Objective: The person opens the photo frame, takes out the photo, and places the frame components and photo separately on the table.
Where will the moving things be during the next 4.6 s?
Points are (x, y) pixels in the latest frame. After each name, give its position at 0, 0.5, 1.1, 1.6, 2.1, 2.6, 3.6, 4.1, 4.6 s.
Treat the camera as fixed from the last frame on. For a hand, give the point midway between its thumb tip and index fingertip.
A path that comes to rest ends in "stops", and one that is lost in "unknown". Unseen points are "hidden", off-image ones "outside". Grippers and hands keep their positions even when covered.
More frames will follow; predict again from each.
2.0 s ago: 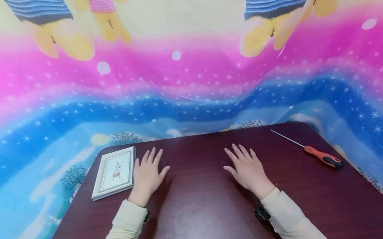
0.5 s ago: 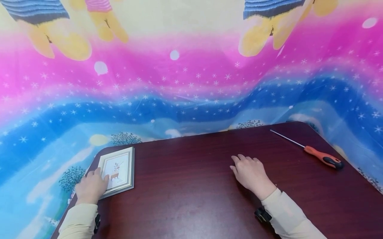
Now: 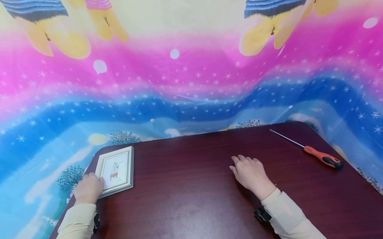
white photo frame: (114, 172) (114, 172) (117, 172) (122, 173) (131, 171) (141, 169) (156, 165) (163, 164) (170, 162)
left hand: (97, 180) (97, 178) (98, 177) (104, 179) (113, 178) (123, 175) (138, 170) (146, 169) (154, 167)

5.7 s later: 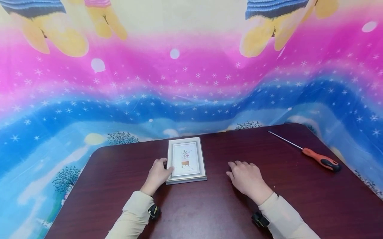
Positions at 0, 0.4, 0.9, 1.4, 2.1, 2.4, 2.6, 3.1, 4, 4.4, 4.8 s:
white photo frame: (186, 159) (191, 158) (194, 157) (194, 156) (196, 155) (194, 153) (193, 152) (191, 151) (188, 147) (192, 146) (198, 143)
left hand: (171, 163) (177, 162) (180, 161) (179, 159) (179, 151) (179, 147) (180, 144) (180, 140) (179, 137) (188, 139) (197, 142)

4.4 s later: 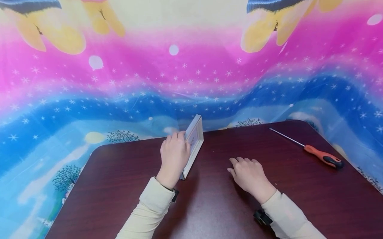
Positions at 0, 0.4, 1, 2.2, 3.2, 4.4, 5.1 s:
white photo frame: (192, 145) (198, 141) (204, 151) (207, 164) (208, 166) (208, 164) (209, 158)
left hand: (188, 137) (197, 141) (215, 154) (222, 177) (203, 164) (193, 171) (198, 176)
right hand: (231, 165) (235, 163) (244, 156) (244, 156) (235, 168) (228, 161) (226, 149)

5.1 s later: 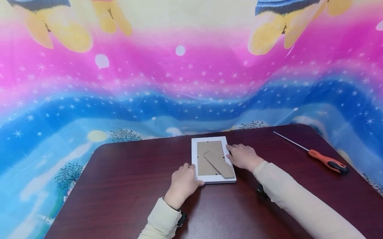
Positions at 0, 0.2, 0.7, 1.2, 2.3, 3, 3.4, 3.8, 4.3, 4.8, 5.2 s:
screwdriver with orange and black handle: (311, 153) (311, 153) (311, 153) (311, 153) (311, 153) (312, 154) (311, 153) (310, 153) (311, 152) (307, 149) (301, 151)
right hand: (229, 151) (229, 151) (230, 150) (232, 150) (282, 149) (315, 149) (316, 154) (317, 157) (317, 156) (311, 152) (305, 153)

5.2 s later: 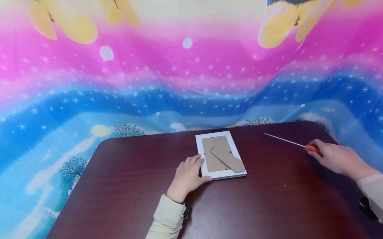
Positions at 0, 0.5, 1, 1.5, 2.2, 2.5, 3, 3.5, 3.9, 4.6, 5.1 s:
screwdriver with orange and black handle: (309, 148) (298, 150) (281, 153) (266, 157) (252, 157) (250, 157) (250, 150) (247, 143) (244, 138) (241, 134) (243, 136)
right hand: (313, 150) (299, 153) (283, 157) (268, 160) (255, 159) (253, 160) (252, 152) (251, 146) (248, 139) (246, 136) (251, 138)

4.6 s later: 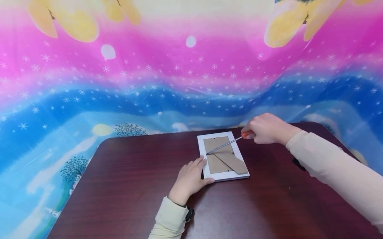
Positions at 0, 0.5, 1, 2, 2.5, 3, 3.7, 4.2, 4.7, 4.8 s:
screwdriver with orange and black handle: (245, 135) (247, 137) (245, 136) (229, 137) (231, 135) (241, 136) (227, 135) (216, 134) (207, 133) (211, 132)
right hand: (250, 137) (255, 140) (252, 138) (240, 139) (241, 137) (245, 138) (236, 136) (220, 136) (204, 145) (207, 144)

